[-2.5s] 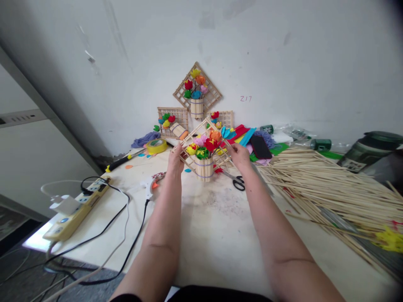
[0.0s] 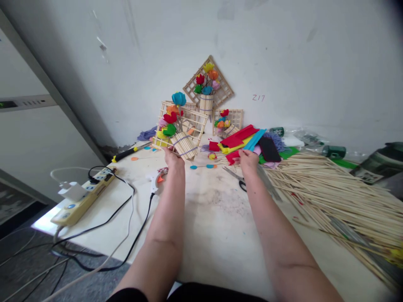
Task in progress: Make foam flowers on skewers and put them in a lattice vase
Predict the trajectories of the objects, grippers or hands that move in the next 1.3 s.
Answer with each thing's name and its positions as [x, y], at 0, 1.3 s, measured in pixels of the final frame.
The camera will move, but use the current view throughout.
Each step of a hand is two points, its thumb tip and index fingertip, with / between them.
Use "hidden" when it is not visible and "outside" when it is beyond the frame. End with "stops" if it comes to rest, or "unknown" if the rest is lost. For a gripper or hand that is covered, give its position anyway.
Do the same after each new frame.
left hand: [163, 148]/[171, 148] [169, 150]/[180, 149]
right hand: [240, 150]/[237, 151] [213, 140]/[209, 147]

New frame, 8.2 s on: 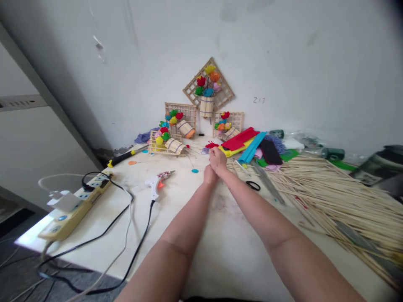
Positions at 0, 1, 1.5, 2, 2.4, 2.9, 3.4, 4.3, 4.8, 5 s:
black-handled scissors: [251, 185] [244, 185] [243, 183] [235, 169] [218, 160] [206, 155] [196, 150] [204, 152] [203, 156] [202, 157]
left hand: [219, 167]/[220, 168] [225, 173]/[226, 171] [227, 174]/[228, 173] [241, 172]/[240, 174] [225, 161]/[220, 162] unknown
right hand: [211, 150]/[209, 153] [251, 184]/[252, 184] [249, 189]/[251, 189] [238, 179]/[234, 178] [233, 182]/[231, 184] [236, 180]/[235, 187] [235, 183]/[232, 186] stops

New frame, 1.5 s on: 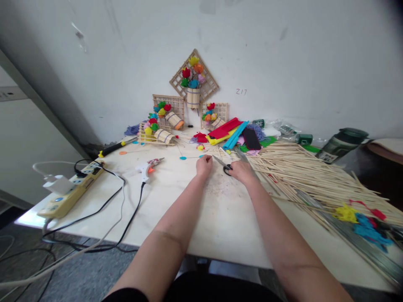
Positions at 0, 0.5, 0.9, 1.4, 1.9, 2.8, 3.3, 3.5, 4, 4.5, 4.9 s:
black-handled scissors: [225, 166] [217, 154] [203, 147] [192, 143] [183, 139] [192, 141] [190, 145] stops
left hand: [211, 159]/[212, 158] [221, 156]/[222, 158] [207, 147]/[204, 149] unknown
right hand: [229, 170]/[232, 170] [219, 162]/[217, 162] [216, 165]/[214, 167] [218, 163]/[218, 170] [217, 166]/[215, 169] [216, 166]/[215, 169] [215, 167]/[215, 169] [215, 167]/[216, 169] [217, 166]/[217, 168] [218, 166]/[217, 167] [218, 166]/[216, 164]

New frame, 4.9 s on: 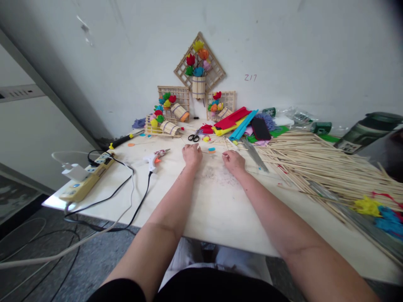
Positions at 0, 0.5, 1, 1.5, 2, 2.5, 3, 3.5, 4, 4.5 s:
thin skewer with blue petal tip: [189, 148] [190, 147] [192, 144] [193, 142] [197, 133] [196, 133] [187, 134] [190, 138] [195, 131] [204, 132]
left hand: [199, 148]/[198, 145] [187, 147]/[183, 143] [189, 142]/[183, 138] [190, 139]/[184, 136] [212, 143]/[211, 147] [208, 146]/[207, 149] [193, 149]/[194, 149] [189, 153]/[192, 154] [196, 147]/[196, 148] [203, 150]/[202, 151]
right hand: [224, 156]/[222, 155] [215, 161]/[211, 159] [217, 160]/[214, 157] [215, 160]/[216, 161] [217, 157]/[217, 158] [214, 160]/[215, 162] [217, 158]/[217, 160] [218, 158]/[218, 160] [214, 159]/[211, 157] [204, 162]/[201, 157]

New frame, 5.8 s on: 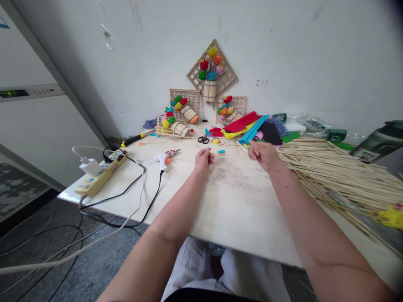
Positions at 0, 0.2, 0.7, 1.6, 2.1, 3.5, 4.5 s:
thin skewer with blue petal tip: [207, 132] [201, 132] [198, 135] [200, 134] [201, 135] [209, 134] [209, 125]
left hand: [210, 146]/[210, 150] [208, 146]/[208, 150] [202, 149]/[201, 152] [202, 148]/[203, 152] [202, 150]/[204, 153] [202, 150]/[204, 153] [202, 149]/[200, 150]
right hand: [252, 143]/[257, 154] [245, 154]/[243, 157] [232, 158]/[229, 156] [221, 141]/[218, 142] [208, 140]/[209, 144] [207, 145]/[207, 149] [210, 145]/[208, 147]

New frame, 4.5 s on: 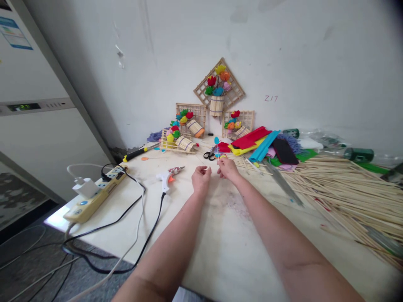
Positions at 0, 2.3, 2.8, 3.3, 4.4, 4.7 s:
thin skewer with blue petal tip: [217, 141] [198, 158] stops
left hand: [210, 168]/[206, 168] [156, 155]/[157, 153] [157, 151]/[158, 150] [156, 150]/[157, 150] [162, 151]/[162, 150] [162, 151]/[162, 150]
right hand: [218, 163]/[215, 165] [218, 167]/[221, 171] stops

